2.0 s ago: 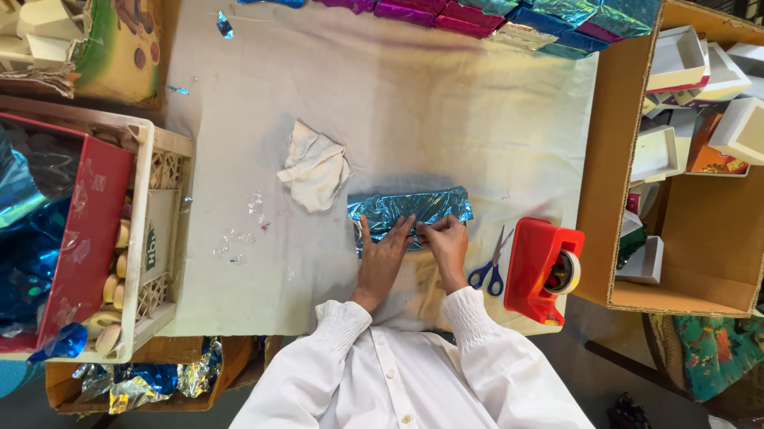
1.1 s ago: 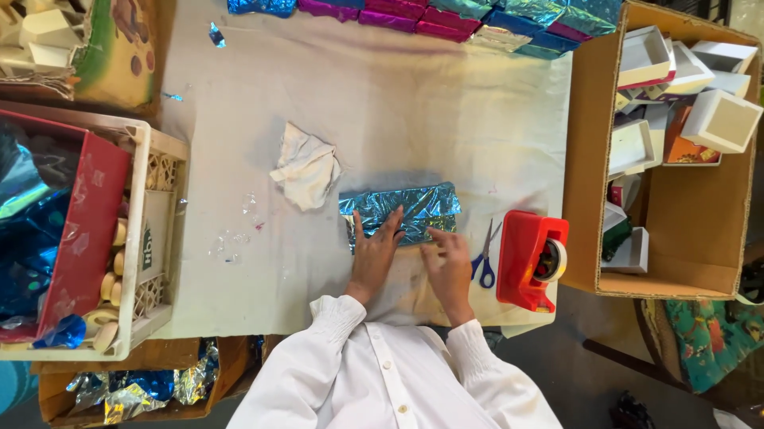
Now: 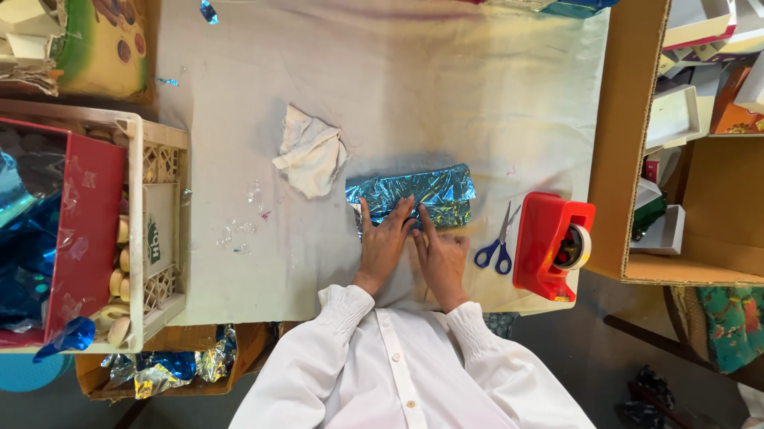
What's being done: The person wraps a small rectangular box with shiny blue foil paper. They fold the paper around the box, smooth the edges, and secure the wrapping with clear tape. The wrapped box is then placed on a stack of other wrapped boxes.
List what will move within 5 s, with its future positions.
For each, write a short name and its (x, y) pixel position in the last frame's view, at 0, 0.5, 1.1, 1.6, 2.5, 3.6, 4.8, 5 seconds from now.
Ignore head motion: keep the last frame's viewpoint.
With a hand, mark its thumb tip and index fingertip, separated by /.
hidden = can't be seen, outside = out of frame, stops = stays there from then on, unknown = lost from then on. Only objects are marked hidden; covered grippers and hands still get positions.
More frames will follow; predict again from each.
small box wrapped in shiny blue foil: (411, 198) (411, 201) (409, 202) (412, 205) (417, 201) (425, 211) (439, 221) (441, 217)
left hand: (414, 223)/(410, 196) (413, 223)/(412, 206) (346, 205)/(322, 197) (353, 204)/(331, 196) (424, 169)/(404, 177) (388, 210)/(381, 185) (442, 206)/(437, 204) (447, 198)/(443, 199)
right hand: (416, 235)/(422, 207) (442, 261)/(442, 244) (469, 189)/(487, 178) (475, 184)/(481, 177) (439, 238)/(435, 228) (472, 210)/(463, 198) stops

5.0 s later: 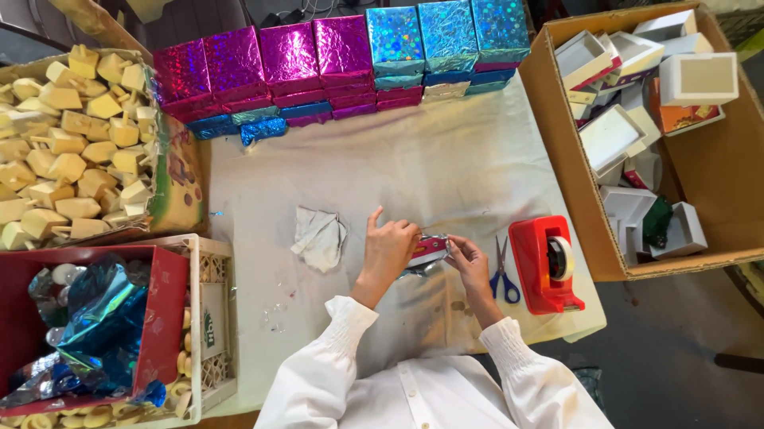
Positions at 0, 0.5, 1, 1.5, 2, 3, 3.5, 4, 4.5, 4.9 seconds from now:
small box wrapped in shiny blue foil: (426, 253) (414, 249) (412, 249) (416, 252) (413, 251) (414, 247) (417, 242) (417, 240) (422, 241) (422, 234)
left hand: (418, 233)/(416, 235) (372, 245)/(371, 233) (393, 248)/(382, 234) (404, 244)/(403, 235) (383, 246)/(378, 229) (393, 238)/(394, 228) (409, 274)/(413, 242) (412, 257)/(415, 250) (426, 257)/(424, 246) (440, 239)/(432, 240)
right hand: (452, 242)/(445, 235) (450, 240)/(445, 233) (443, 242)/(443, 234) (440, 243)/(425, 219) (438, 242)/(424, 226) (434, 236)/(438, 217) (436, 235)/(444, 218) (437, 235)/(438, 229) (447, 249)/(441, 233) (447, 246)/(441, 228)

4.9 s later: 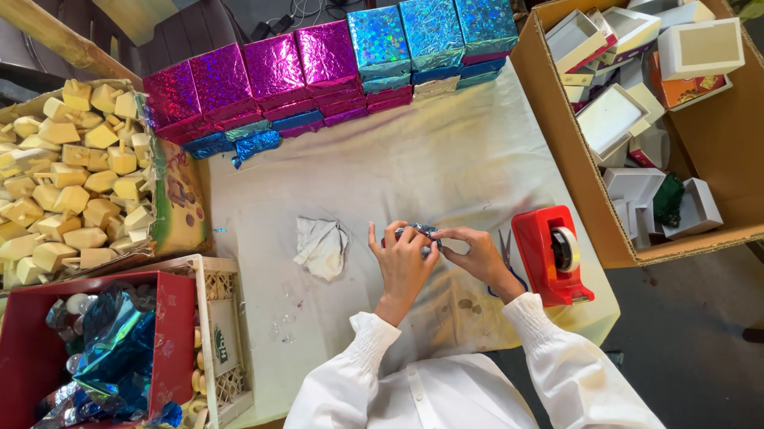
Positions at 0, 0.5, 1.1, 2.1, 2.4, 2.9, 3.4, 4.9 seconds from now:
small box wrapped in shiny blue foil: (417, 240) (415, 249) (409, 249) (406, 247) (403, 248) (405, 251) stops
left hand: (435, 244)/(427, 245) (419, 231)/(422, 227) (363, 241)/(360, 232) (396, 266)/(386, 246) (395, 252)/(385, 250) (395, 251)/(385, 249) (396, 251)/(387, 230) (390, 253)/(395, 245)
right hand: (443, 249)/(435, 232) (443, 249)/(435, 233) (443, 249)/(436, 236) (434, 254)/(431, 241) (425, 255)/(428, 242) (426, 247)/(427, 242) (425, 250)/(426, 241) (422, 255)/(410, 242)

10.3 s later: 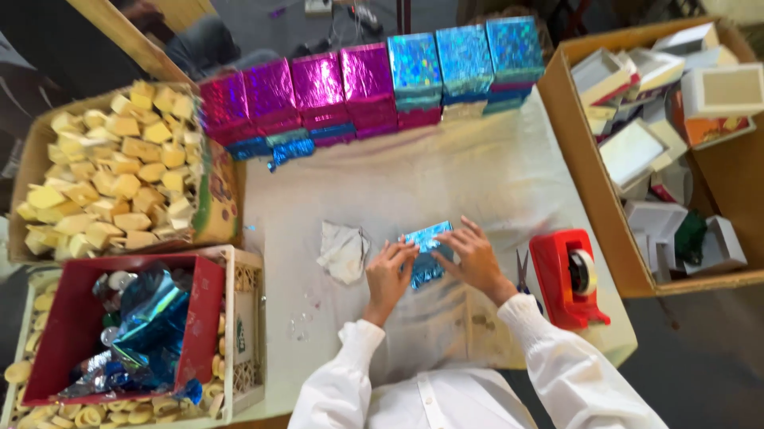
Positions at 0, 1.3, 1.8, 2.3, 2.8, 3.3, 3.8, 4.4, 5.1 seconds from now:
small box wrapped in shiny blue foil: (427, 253) (428, 248) (431, 250) (438, 246) (436, 240) (434, 242) (434, 241) (435, 239) (424, 249)
piece of clear tape: hidden hidden hidden hidden hidden (607, 292) (620, 334) (551, 308) (467, 276)
right hand: (438, 249)/(435, 238) (440, 245)/(436, 237) (443, 260)/(434, 245) (581, 250)/(587, 240) (604, 307)/(605, 308) (614, 305)/(613, 298) (604, 328)/(625, 329) (602, 355)/(612, 357) (457, 272)/(470, 271)

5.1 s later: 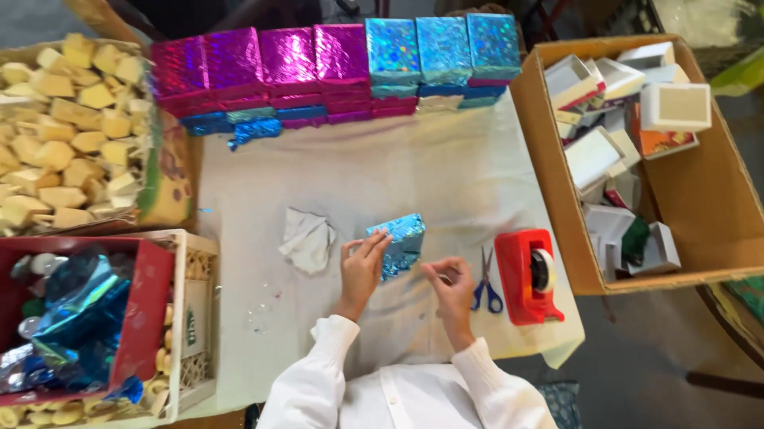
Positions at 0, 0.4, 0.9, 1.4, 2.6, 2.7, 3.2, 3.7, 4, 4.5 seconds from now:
small box wrapped in shiny blue foil: (398, 244) (396, 241) (396, 241) (395, 240) (398, 230) (396, 231) (392, 252) (400, 263) stops
piece of clear tape: (437, 273) (403, 238) (402, 238) hidden hidden hidden hidden hidden hidden hidden
left hand: (380, 249)/(389, 236) (381, 248)/(390, 235) (382, 247)/(390, 234) (381, 245)/(389, 233) (374, 223)/(375, 210) (367, 226)/(362, 213) (352, 252)/(349, 242) (372, 262)/(369, 265) (392, 236)/(386, 221) (387, 223)/(386, 214)
right hand: (428, 269)/(441, 268) (402, 238)/(414, 240) (403, 239)/(416, 243) (401, 238)/(417, 247) (392, 301)/(398, 303) (390, 303)/(391, 301) (405, 283)/(410, 271) (416, 268)/(432, 245) (389, 293)/(422, 250) (389, 296)/(423, 253)

